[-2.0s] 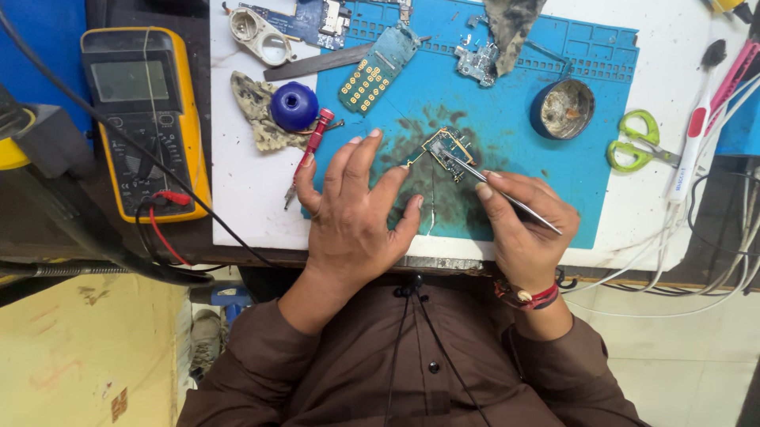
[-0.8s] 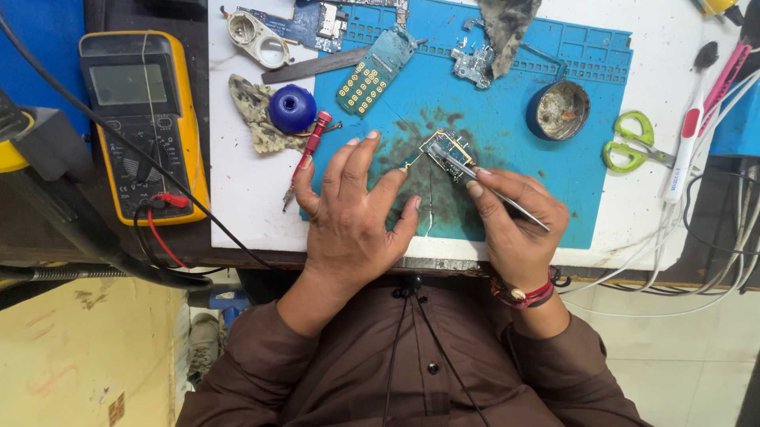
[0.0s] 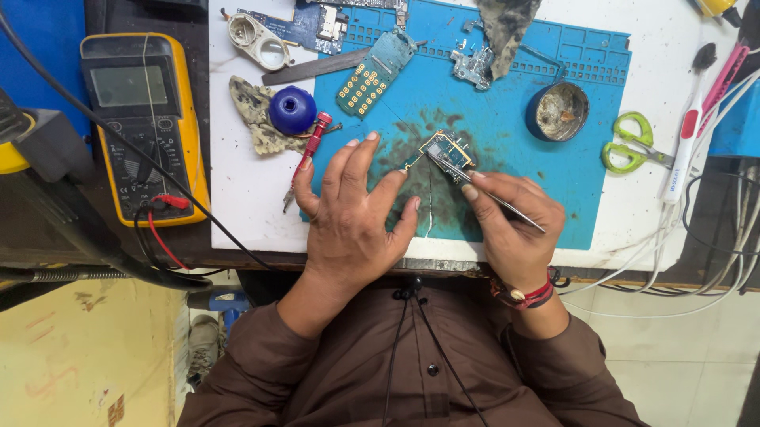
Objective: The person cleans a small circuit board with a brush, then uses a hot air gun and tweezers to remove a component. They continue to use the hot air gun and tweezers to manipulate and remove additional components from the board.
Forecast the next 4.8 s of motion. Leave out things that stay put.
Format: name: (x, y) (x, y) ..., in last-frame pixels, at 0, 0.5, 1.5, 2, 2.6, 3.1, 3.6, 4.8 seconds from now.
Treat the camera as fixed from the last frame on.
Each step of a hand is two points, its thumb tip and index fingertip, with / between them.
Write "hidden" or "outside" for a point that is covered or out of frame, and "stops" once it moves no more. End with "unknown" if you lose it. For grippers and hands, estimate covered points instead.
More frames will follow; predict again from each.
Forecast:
metal tweezers: (488, 193) (487, 192) (472, 216) (249, 319) outside (320, 194) (352, 159) (363, 165)
grey corded soldering iron: hidden hidden hidden hidden hidden (557, 238) (508, 226) (489, 223)
left hand: (414, 201)/(398, 175) (414, 201)/(398, 175) (418, 211)/(421, 186) (308, 280)/(284, 278) outside (363, 191)/(354, 174) (387, 159)/(383, 148) (395, 164)/(390, 152)
right hand: (470, 189)/(479, 172) (466, 191)/(476, 173) (448, 214)/(458, 200) (371, 143)/(369, 79) outside (550, 224)/(558, 219) (491, 202)/(503, 188) (455, 192)/(466, 187)

